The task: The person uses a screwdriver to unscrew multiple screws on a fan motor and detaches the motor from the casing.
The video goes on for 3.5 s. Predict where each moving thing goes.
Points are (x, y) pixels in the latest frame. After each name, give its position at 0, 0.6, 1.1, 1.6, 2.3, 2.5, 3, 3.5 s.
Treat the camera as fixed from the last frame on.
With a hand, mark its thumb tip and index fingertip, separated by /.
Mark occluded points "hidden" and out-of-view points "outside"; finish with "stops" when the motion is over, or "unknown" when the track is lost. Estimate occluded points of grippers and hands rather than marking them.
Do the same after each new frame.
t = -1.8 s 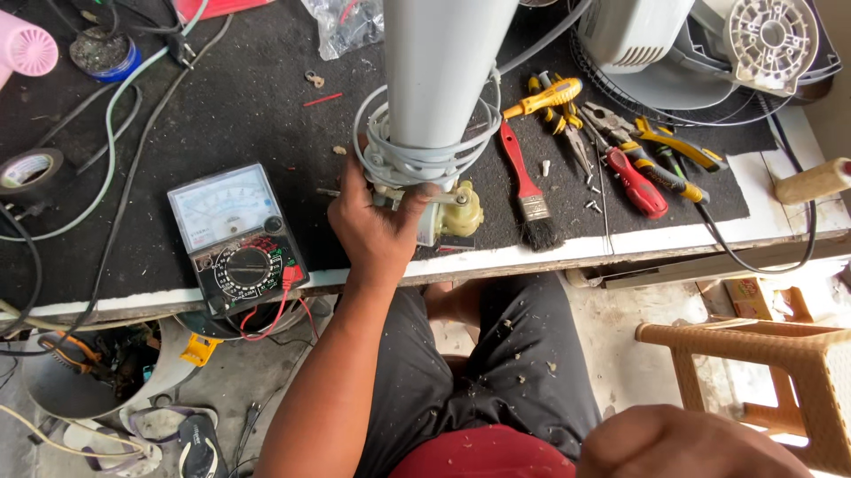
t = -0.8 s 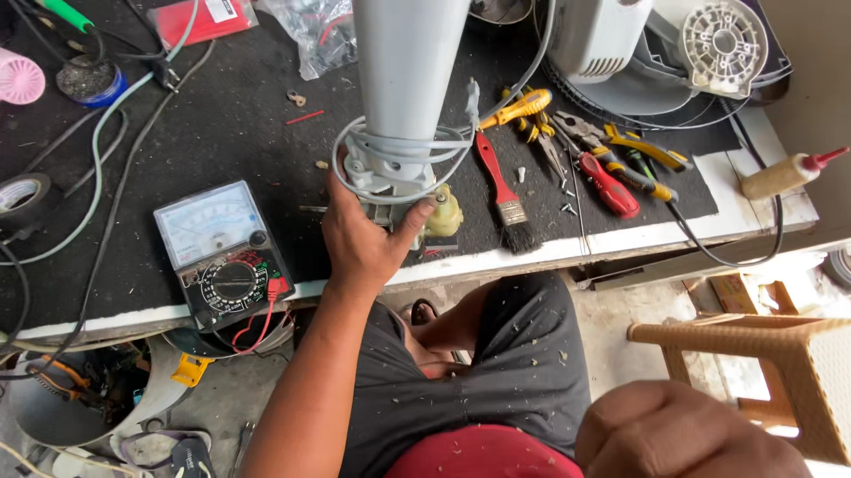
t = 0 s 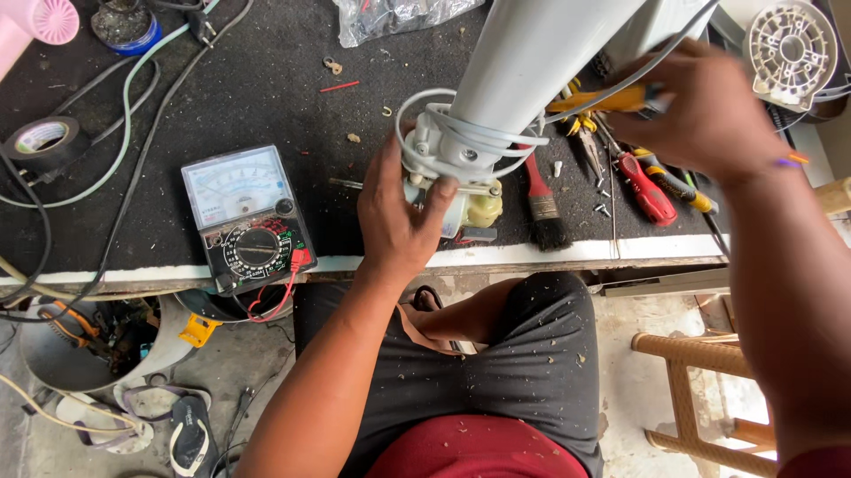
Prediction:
yellow-handled screwdriver: (601, 100) (642, 144) (618, 151) (639, 133) (604, 115) (608, 118) (614, 116) (621, 127)
metal fan motor with gearbox: (455, 208) (463, 224) (466, 221) (474, 221) (474, 211) (474, 206) (477, 207) (481, 216)
light gray fan stand with cord: (525, 64) (606, 94) (550, 89) (573, 82) (564, 77) (570, 72) (569, 77) (575, 89)
left hand: (448, 181)/(418, 128) (514, 207)/(455, 144) (503, 191)/(443, 143) (517, 188)/(461, 142) (517, 169)/(464, 137) (522, 167)/(470, 134) (520, 165)/(468, 138) (528, 167)/(472, 141)
right hand: (623, 118)/(629, 85) (668, 133)/(756, 71) (630, 139)/(702, 102) (617, 129)/(704, 68) (641, 83)/(711, 57) (657, 57)/(709, 72) (660, 92)/(722, 75) (665, 70)/(730, 81)

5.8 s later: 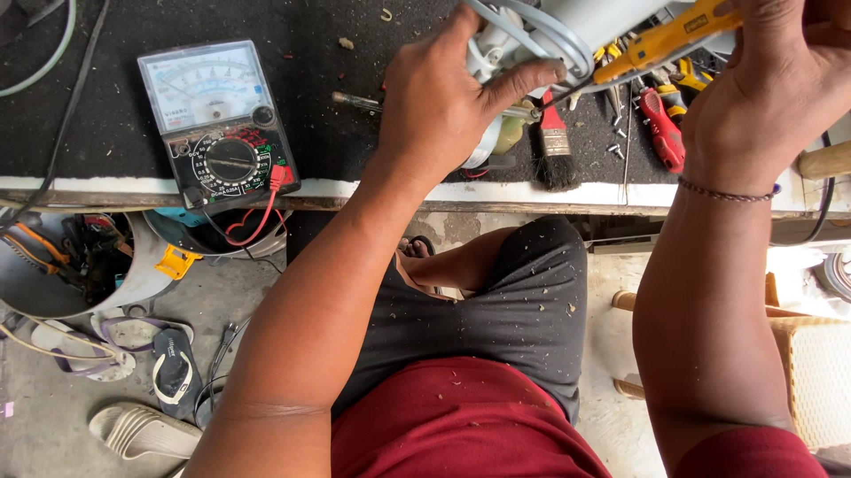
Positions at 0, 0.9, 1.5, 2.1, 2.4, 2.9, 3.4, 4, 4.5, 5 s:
yellow-handled screwdriver: (652, 48) (647, 37) (657, 31) (659, 31) (660, 22) (664, 27) (659, 31) (660, 25) (691, 126) (579, 102)
metal fan motor with gearbox: (487, 135) (485, 131) (484, 128) (485, 128) (483, 125) (485, 130) (482, 129) (485, 131) (469, 123) (470, 127)
light gray fan stand with cord: (585, 20) (585, 6) outside outside outside outside outside outside outside outside
left hand: (554, 70)/(482, 37) (552, 68)/(487, 41) (545, 59)/(482, 46) (545, 61)/(483, 42) (542, 58)/(480, 41) (546, 62)/(482, 43) (545, 61)/(481, 40) (551, 66)/(481, 48) (516, 43)/(465, 26) (521, 49)/(465, 32)
right hand: outside/(764, 2) outside outside outside outside outside outside outside (757, 57)/(741, 33) (518, 91)/(536, 100)

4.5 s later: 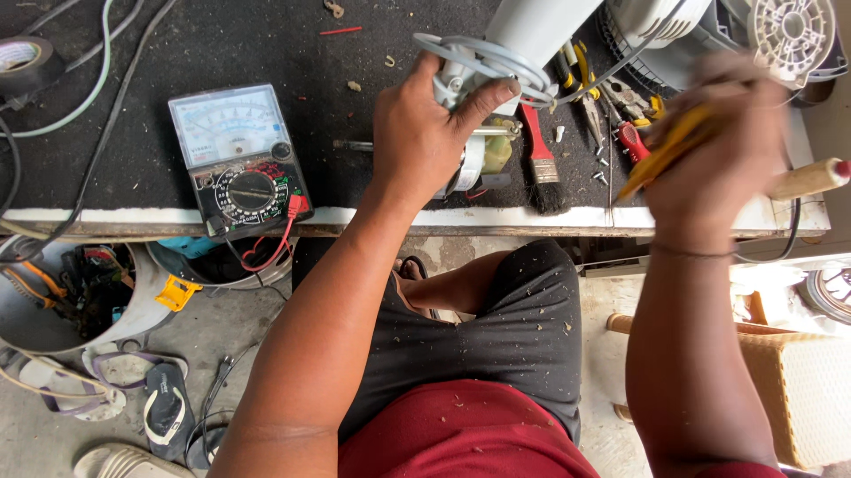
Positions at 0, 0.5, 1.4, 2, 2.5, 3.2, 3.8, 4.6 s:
yellow-handled screwdriver: (661, 157) (564, 138) (661, 141) (671, 128) (549, 158) (546, 187) (553, 245) (540, 265)
metal fan motor with gearbox: (469, 157) (470, 160) (473, 159) (475, 158) (470, 165) (466, 154) (453, 172) (450, 192)
light gray fan stand with cord: (529, 27) (534, 34) (530, 45) (524, 50) (512, 72) outside (497, 22) (532, 37)
left hand: (508, 91)/(463, 76) (513, 96)/(463, 81) (512, 95)/(464, 76) (512, 91)/(465, 76) (509, 94)/(460, 77) (484, 133)/(445, 54) (474, 100)/(428, 61) (482, 169)/(440, 132)
right hand: (709, 99)/(694, 80) (510, 129)/(526, 136) (616, 137)/(621, 138) (632, 136)/(632, 133) (498, 161)/(512, 128) (490, 140)/(495, 113) (499, 158)/(508, 139) (504, 188)/(499, 163)

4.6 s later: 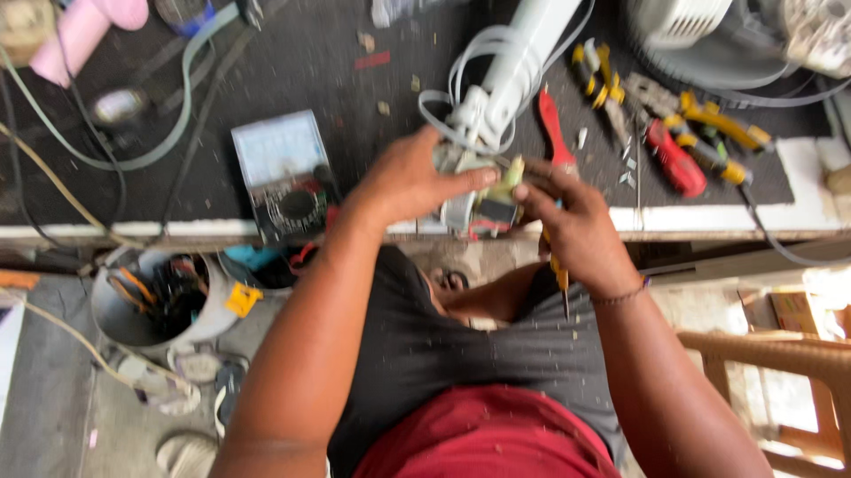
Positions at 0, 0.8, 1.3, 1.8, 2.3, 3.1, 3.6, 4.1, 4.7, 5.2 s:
yellow-handled screwdriver: (557, 263) (583, 63) (541, 50) (544, 51) (523, 51) (521, 51) (525, 65) (521, 55) (524, 66) (516, 68)
light gray fan stand with cord: (525, 53) (507, 47) stops
left hand: (494, 173)/(459, 143) (478, 123)/(457, 134) (474, 114)/(469, 120) (474, 114)/(470, 116) (469, 117)/(470, 125) (470, 114)/(472, 125) (467, 118)/(471, 121) (464, 119)/(463, 119) (468, 116)/(465, 110) (467, 115)/(459, 106)
right hand: (518, 190)/(516, 168) outside/(654, 8) outside/(592, 2) outside outside/(530, 23) (560, 3)/(548, 14) (523, 58)/(537, 50) (533, 72)/(515, 58) (526, 37)/(571, 59) (514, 61)/(520, 60)

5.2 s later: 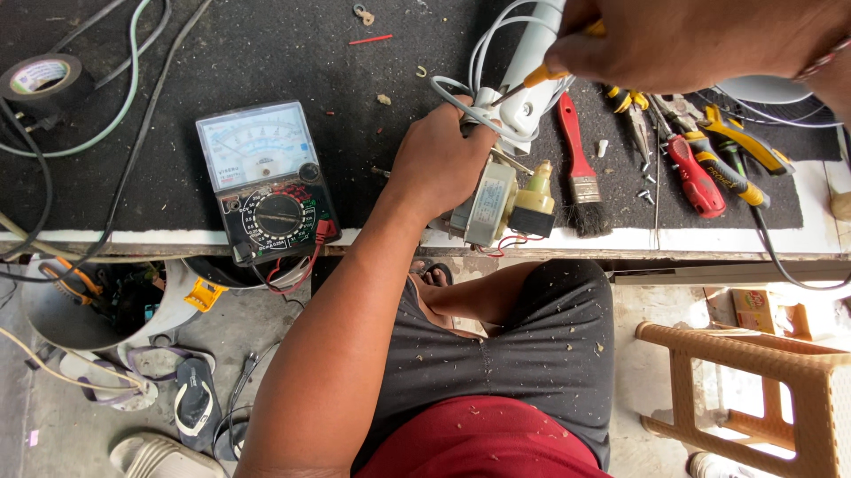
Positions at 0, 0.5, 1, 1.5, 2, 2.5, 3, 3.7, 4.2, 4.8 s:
yellow-handled screwdriver: (548, 72) (637, 29) (506, 49) (498, 54) (506, 36) (582, 8) (568, 175) (543, 187) (597, 153) (605, 163)
metal fan motor with gearbox: (491, 203) (493, 204) (489, 209) (492, 196) (470, 220) (462, 201) (474, 171) (470, 179) (501, 139) (515, 154)
light gray fan stand with cord: (535, 50) (535, 50) (566, 25) (579, 20) (578, 9) (555, 48) (680, 34) stops
left hand: (488, 125)/(473, 108) (493, 131)/(481, 113) (490, 134)/(461, 136) (531, 246)/(456, 146) (508, 264)/(430, 177) (494, 254)/(426, 148) (502, 222)/(441, 120) (455, 230)/(462, 119) (534, 201)/(466, 101) (544, 190)/(504, 144)
right hand: (549, 64)/(553, 61) (609, 102)/(611, 38) (553, 141)/(487, 85) (534, 98)/(499, 79) (549, 87)/(506, 63) (576, 116)/(545, 24) (524, 229)/(535, 161) (491, 235)/(506, 174) (535, 218)/(563, 144) (513, 243)/(569, 140)

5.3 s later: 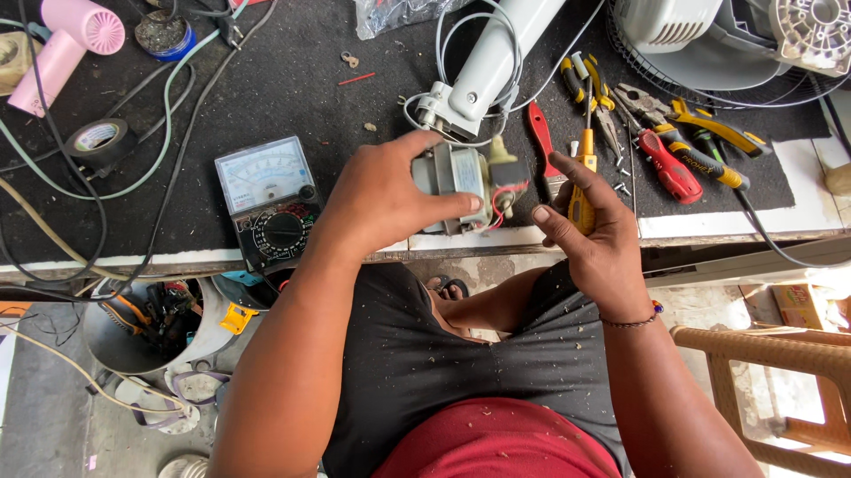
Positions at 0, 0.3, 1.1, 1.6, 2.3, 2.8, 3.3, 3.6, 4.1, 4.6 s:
yellow-handled screwdriver: (584, 173) (563, 155) (574, 269) (554, 271) (542, 272) (539, 272) (562, 265) (560, 247) (569, 253) (563, 259)
left hand: (476, 203)/(439, 143) (478, 196)/(439, 146) (502, 207)/(511, 156) (492, 191)/(511, 151) (495, 196)/(504, 169) (494, 196)/(502, 164) (497, 191)/(494, 173) (495, 189)/(492, 177) (499, 195)/(531, 166) (502, 193)/(530, 162)
right hand: (537, 212)/(555, 160) (531, 196)/(530, 164) (571, 292)/(572, 259) (551, 292)/(551, 256) (564, 283)/(520, 265) (546, 274)/(511, 266) (577, 268)/(544, 259) (559, 273)/(542, 256) (583, 274)/(584, 248) (566, 275)/(570, 244)

